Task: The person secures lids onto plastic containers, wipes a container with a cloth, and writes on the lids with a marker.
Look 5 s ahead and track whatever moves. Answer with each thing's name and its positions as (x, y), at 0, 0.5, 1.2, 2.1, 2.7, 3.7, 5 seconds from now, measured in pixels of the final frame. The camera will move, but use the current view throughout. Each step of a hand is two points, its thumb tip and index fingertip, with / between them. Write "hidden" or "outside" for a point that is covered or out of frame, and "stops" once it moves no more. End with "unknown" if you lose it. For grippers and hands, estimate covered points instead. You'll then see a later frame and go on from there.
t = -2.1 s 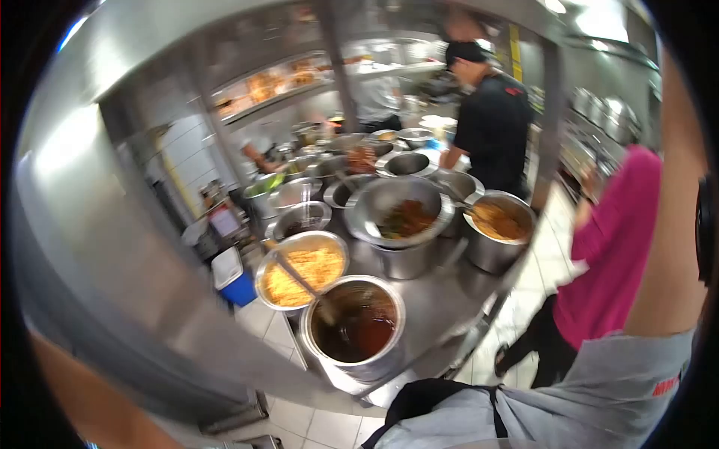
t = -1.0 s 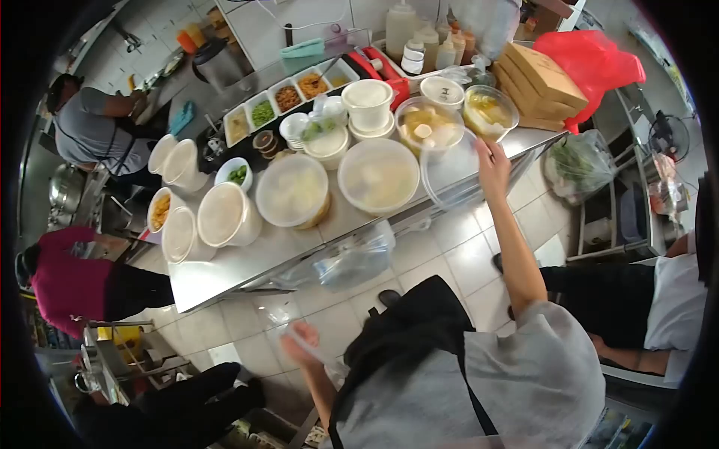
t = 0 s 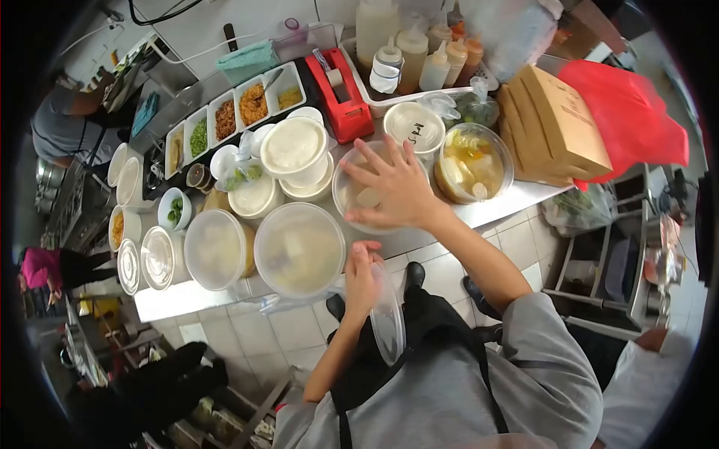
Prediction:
large clear plastic lid: (376, 186) (385, 202) stops
large clear plastic lid: (386, 314) (397, 301) (482, 156) (482, 173) stops
left hand: (361, 245)/(380, 252) (362, 236)/(383, 263) (475, 156)/(463, 136) (489, 168)/(471, 142) (435, 140)/(431, 133) (349, 107)/(360, 114) (434, 112)/(421, 111)
right hand: (353, 216)/(348, 163) (371, 218)/(360, 175) (514, 150)/(503, 136) (493, 160)/(491, 133) (450, 113)/(445, 104) (434, 205)/(433, 223) (528, 195)/(529, 208)

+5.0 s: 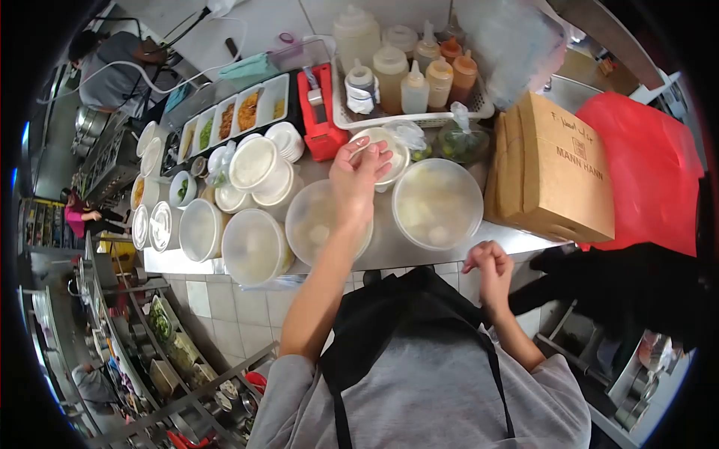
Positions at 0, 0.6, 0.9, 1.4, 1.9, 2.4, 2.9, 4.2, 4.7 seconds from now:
large clear plastic lid: (437, 203) (437, 203) (437, 203) (450, 221) (447, 216) (437, 194) stops
plastic tub of vegetable soup: (437, 204) (437, 204) (437, 204) (450, 222) (445, 217) (434, 198) stops
left hand: (373, 146)/(367, 141) (410, 167)/(395, 154) (417, 187)/(406, 175) (408, 205)/(406, 194) (404, 212)/(407, 205) (402, 220)/(401, 207) (405, 243)/(400, 228) (236, 345)/(261, 338) (127, 318)/(139, 310)
right hand: (475, 249)/(472, 264) (488, 246)/(491, 259) (496, 251)/(494, 260) (493, 241)/(494, 247) (471, 238)/(489, 215) (469, 259)/(480, 234) (479, 279)/(467, 273) (270, 265)/(282, 257) (307, 61)/(326, 52)

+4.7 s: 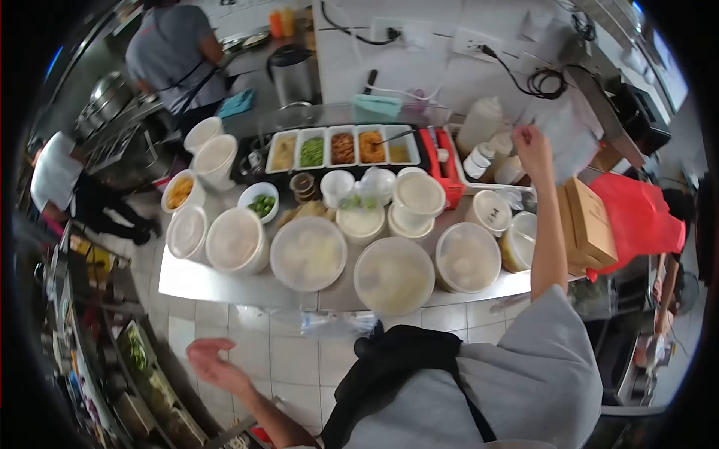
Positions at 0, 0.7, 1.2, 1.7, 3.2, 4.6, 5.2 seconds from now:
squeeze bottle wrapped in white paper: (480, 159) (496, 132) (186, 167) (183, 163) (481, 165) stops
white paper bowl with lid: (189, 233) (189, 233) (189, 233) (189, 233) (189, 233) (182, 141) (225, 123)
tan wiping cloth: (306, 211) (306, 211) (306, 211) (306, 211) (296, 221) (220, 160) (205, 171)
left hand: (192, 352)/(211, 342) (152, 351)/(133, 337) (75, 308)/(65, 295) (156, 217)/(162, 217) (161, 204)/(163, 207) (170, 135)/(172, 142) (213, 112)/(221, 108)
right hand: (509, 136)/(513, 133) (490, 139)/(508, 130) (185, 177)/(194, 162) (185, 176)/(191, 159) (289, 218)/(301, 212) (210, 150)/(214, 146) (205, 168)/(209, 155)

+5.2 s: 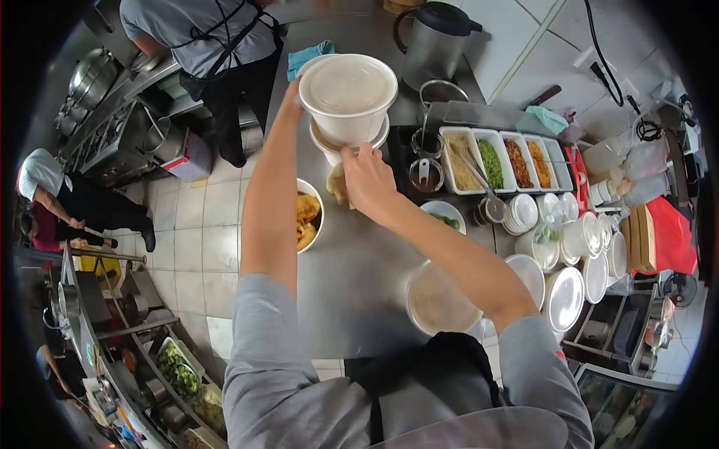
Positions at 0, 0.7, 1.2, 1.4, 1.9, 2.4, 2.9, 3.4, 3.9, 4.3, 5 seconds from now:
white paper bowl of fried food: (301, 217) (286, 219) (291, 207) (298, 199) (317, 207) (336, 210) (351, 211) stops
white paper bowl with lid: (348, 97) (362, 70) stops
tan wiping cloth: (339, 182) (261, 184) (330, 224) (337, 218) (352, 220) (326, 253) (349, 270) (336, 280) stops
left hand: (313, 76)/(320, 70) (253, 207)/(257, 209) (265, 228)/(272, 223) (248, 209)/(251, 210) (289, 232)/(294, 236) (270, 240)/(304, 222) (355, 291)/(346, 271) (315, 331)/(320, 325) unknown
right hand: (350, 181)/(351, 157) (262, 181)/(266, 174) (329, 197)/(336, 197) (343, 191)/(348, 193) (352, 228)/(360, 226) (343, 254)/(343, 248) (488, 324)/(474, 301) (631, 201)/(627, 196) unknown

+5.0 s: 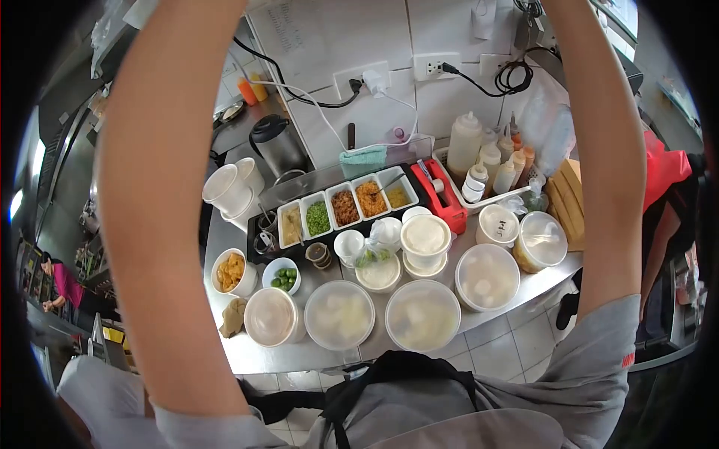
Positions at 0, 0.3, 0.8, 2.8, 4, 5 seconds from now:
small clear plastic lid: hidden (401, 115) (345, 229) (563, 170) (198, 278) (225, 269)

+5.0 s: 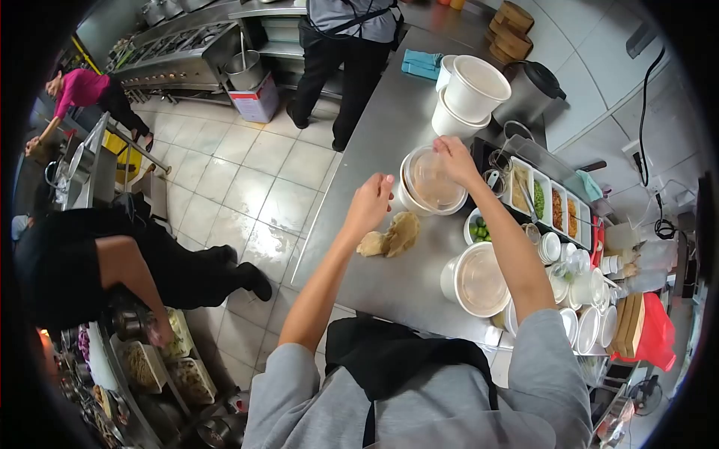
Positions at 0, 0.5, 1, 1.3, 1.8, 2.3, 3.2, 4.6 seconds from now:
small clear plastic lid: (436, 177) (433, 178) (423, 183) (421, 183) (423, 180) (435, 172) stops
left hand: (392, 178)/(391, 185) (389, 175)/(387, 179) (399, 164)/(394, 167) (401, 166)/(397, 163) (441, 171)/(432, 146) (454, 193)/(459, 160) (616, 293)/(603, 293) (602, 274)/(600, 273)
right hand: (437, 141)/(437, 147) (436, 141)/(434, 148) (411, 184)/(412, 158) (409, 188)/(413, 155) (437, 148)/(430, 161) (509, 139)/(503, 131) (609, 266)/(603, 269) (613, 350)/(605, 356)

